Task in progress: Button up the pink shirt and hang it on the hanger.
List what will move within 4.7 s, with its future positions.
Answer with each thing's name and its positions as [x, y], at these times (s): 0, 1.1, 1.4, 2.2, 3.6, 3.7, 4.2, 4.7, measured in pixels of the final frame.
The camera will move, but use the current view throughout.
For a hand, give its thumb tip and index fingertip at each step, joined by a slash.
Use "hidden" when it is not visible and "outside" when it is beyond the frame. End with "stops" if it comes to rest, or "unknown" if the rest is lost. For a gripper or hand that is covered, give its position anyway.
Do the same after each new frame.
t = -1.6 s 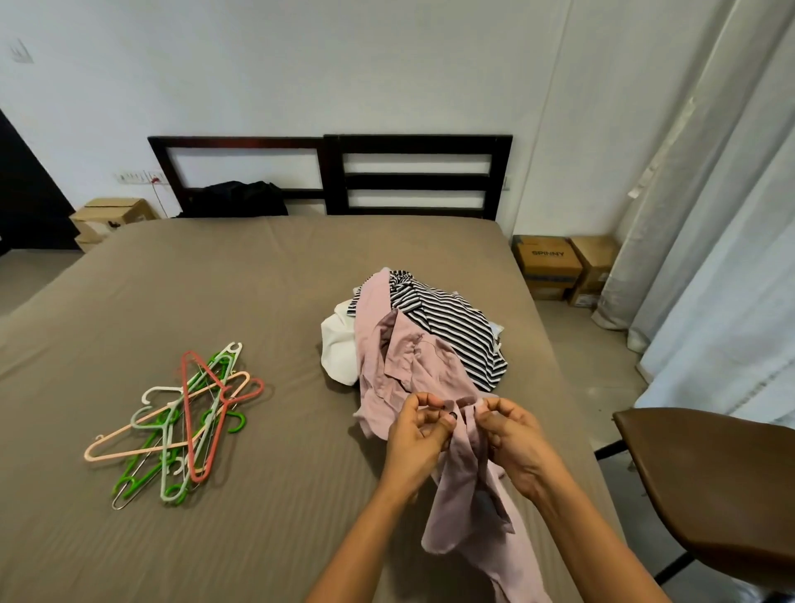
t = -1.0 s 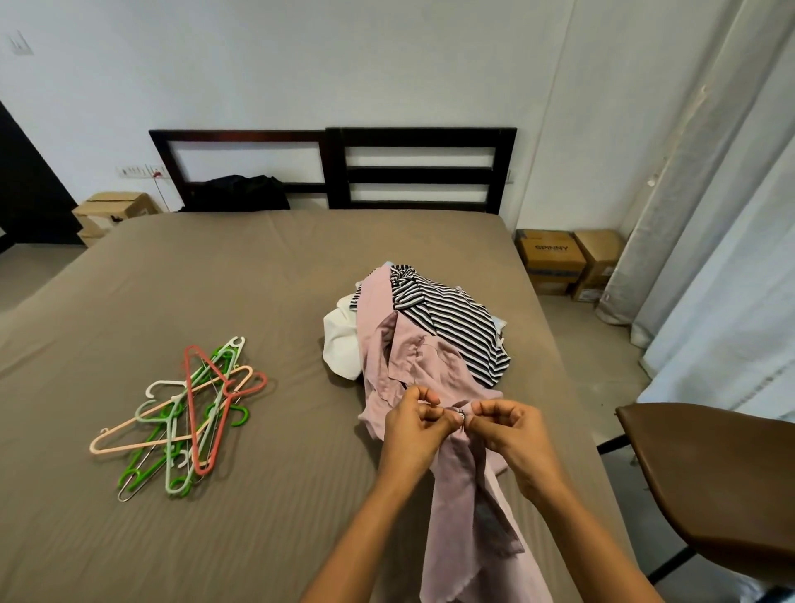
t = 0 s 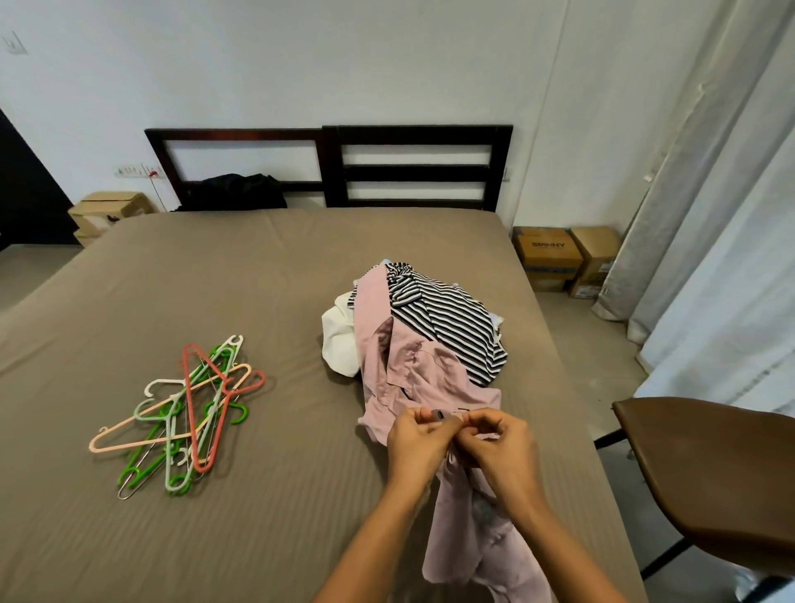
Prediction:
pink button-up shirt: [455, 455] [446, 441] [449, 461] [456, 463] [465, 471] [466, 473] [465, 477] [462, 482]
left hand: [466, 416]/[444, 420] [447, 436]/[455, 435] [451, 434]/[440, 430] [441, 432]/[457, 443] [451, 436]/[450, 425] [452, 435]/[453, 423] [450, 424]/[453, 417] [444, 422]/[448, 419]
right hand: [456, 431]/[453, 423] [450, 444]/[454, 433] [452, 446]/[452, 437] [452, 463]/[452, 451] [481, 430]/[478, 416] [475, 437]/[469, 404] [478, 434]/[475, 400] [477, 422]/[483, 415]

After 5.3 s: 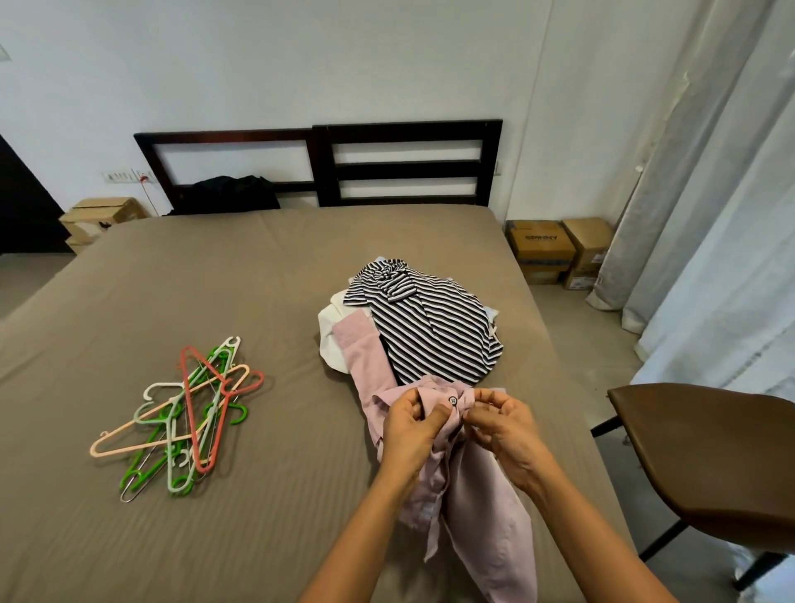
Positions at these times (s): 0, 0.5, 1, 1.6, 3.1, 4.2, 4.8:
left hand: [443, 404]/[445, 394] [454, 405]/[451, 395] [447, 407]/[447, 401] [449, 410]/[444, 413] [445, 420]/[449, 407] [455, 429]/[458, 419] [456, 446]/[451, 432]
right hand: [461, 416]/[457, 398] [466, 413]/[469, 398] [465, 413]/[468, 396] [461, 422]/[482, 411] [460, 426]/[458, 433] [471, 425]/[467, 434] [472, 441]/[473, 434]

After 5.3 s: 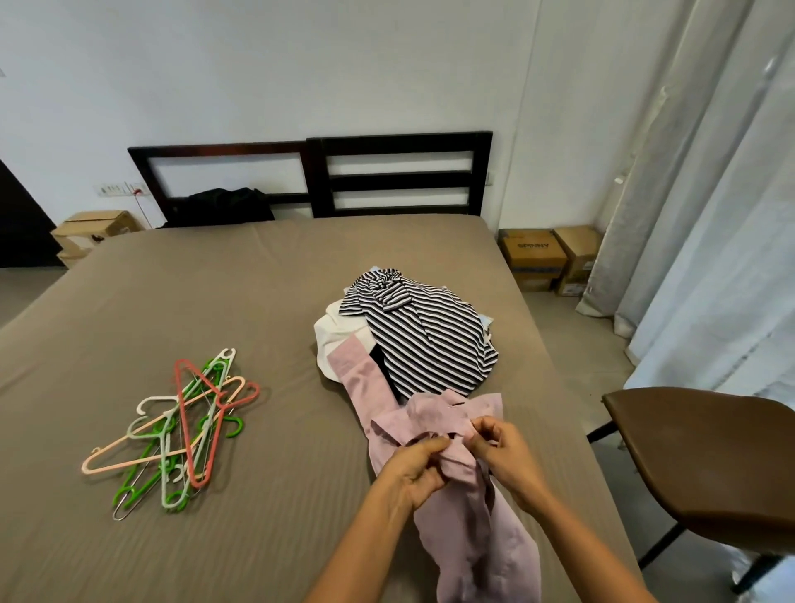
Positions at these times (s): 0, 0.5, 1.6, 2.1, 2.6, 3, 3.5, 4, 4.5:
pink button-up shirt: [462, 490] [464, 502] [449, 501] stops
left hand: [452, 447]/[457, 440] [443, 439]/[427, 448] [430, 437]/[425, 424] [444, 437]/[435, 419] [443, 436]/[431, 420] [451, 437]/[433, 423] [453, 456]/[438, 451] [447, 442]/[437, 445] [439, 447]/[429, 442]
right hand: [462, 436]/[461, 439] [499, 457]/[500, 458] [444, 439]/[445, 425] [454, 436]/[452, 427] [453, 446]/[451, 429] [458, 442]/[450, 434] [455, 457]/[450, 448] [447, 445]/[453, 444] [441, 451]/[444, 450]

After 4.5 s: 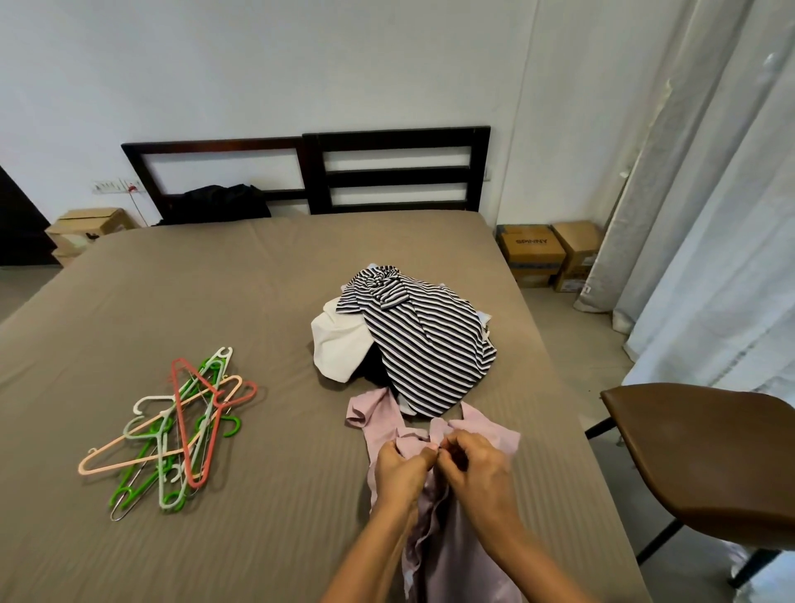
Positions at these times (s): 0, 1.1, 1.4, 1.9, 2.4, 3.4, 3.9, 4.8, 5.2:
pink button-up shirt: [445, 502] [446, 511] [450, 508] [448, 502] [450, 505] [453, 507] [455, 506] [464, 511] [466, 510]
left hand: [437, 447]/[427, 442] [426, 447]/[409, 444] [430, 449]/[410, 440] [440, 447]/[420, 444] [440, 438]/[421, 438] [452, 448]/[422, 441] [448, 474]/[448, 483] [446, 472]/[455, 480] [442, 487]/[449, 482]
right hand: [439, 451]/[441, 450] [439, 457]/[439, 449] [437, 464]/[442, 453] [444, 470]/[444, 454] [448, 448]/[444, 444] [452, 429]/[446, 445] [468, 449]/[451, 436] [473, 464]/[479, 469] [498, 456]/[498, 456]

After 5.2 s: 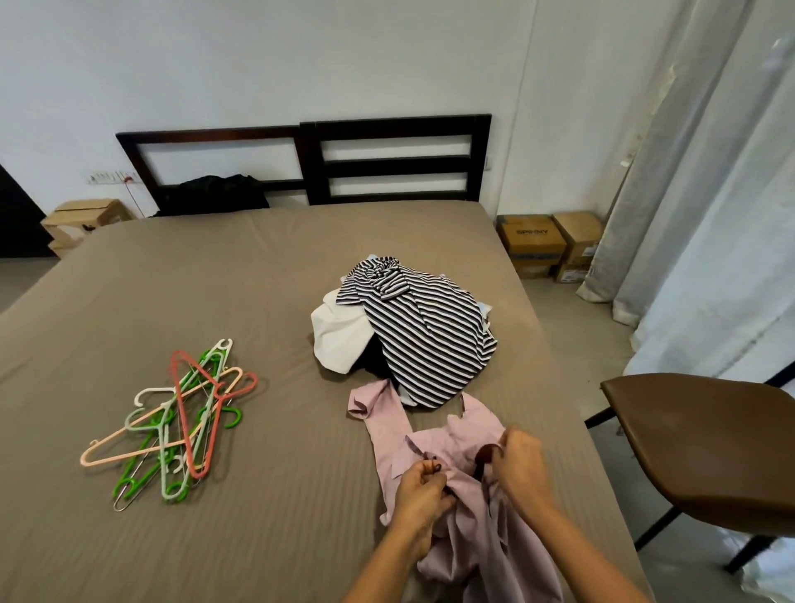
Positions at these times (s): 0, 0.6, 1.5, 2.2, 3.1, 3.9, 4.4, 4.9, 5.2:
left hand: [444, 478]/[451, 472] [451, 480]/[450, 471] [449, 449]/[445, 441] [448, 456]/[440, 449] [453, 465]/[447, 453] [445, 457]/[436, 451] [438, 445]/[417, 446] [439, 449]/[423, 451] [437, 444]/[422, 444]
right hand: [500, 446]/[500, 446] [458, 464]/[457, 459] [452, 445]/[448, 436] [465, 464]/[453, 458] [467, 469]/[463, 466] [452, 473]/[459, 473] [458, 453]/[460, 468] [462, 447]/[459, 461] [460, 441]/[460, 453]

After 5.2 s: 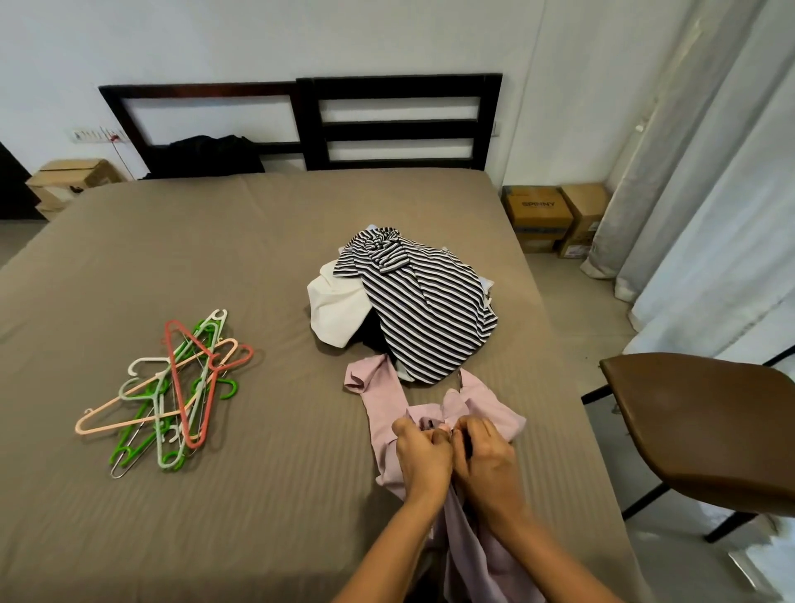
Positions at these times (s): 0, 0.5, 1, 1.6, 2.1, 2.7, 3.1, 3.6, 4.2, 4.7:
pink button-up shirt: [455, 492] [456, 484] [456, 479] [452, 448] [450, 395] [445, 404] [444, 422] [441, 417] stops
left hand: [434, 426]/[419, 426] [437, 427]/[424, 425] [439, 424]/[427, 420] [435, 394]/[429, 401] [415, 316]/[422, 304] [376, 266]/[386, 269] [371, 321]/[348, 299] [404, 303]/[405, 305] [406, 347]/[393, 325] [363, 311]/[365, 316]
right hand: [459, 426]/[458, 437] [463, 438]/[461, 443] [456, 435]/[462, 432] [456, 382]/[447, 378] [449, 311]/[449, 322] [497, 340]/[489, 335] [495, 308]/[476, 307] [481, 311]/[473, 310] [481, 282]/[477, 277] [497, 291]/[498, 286]

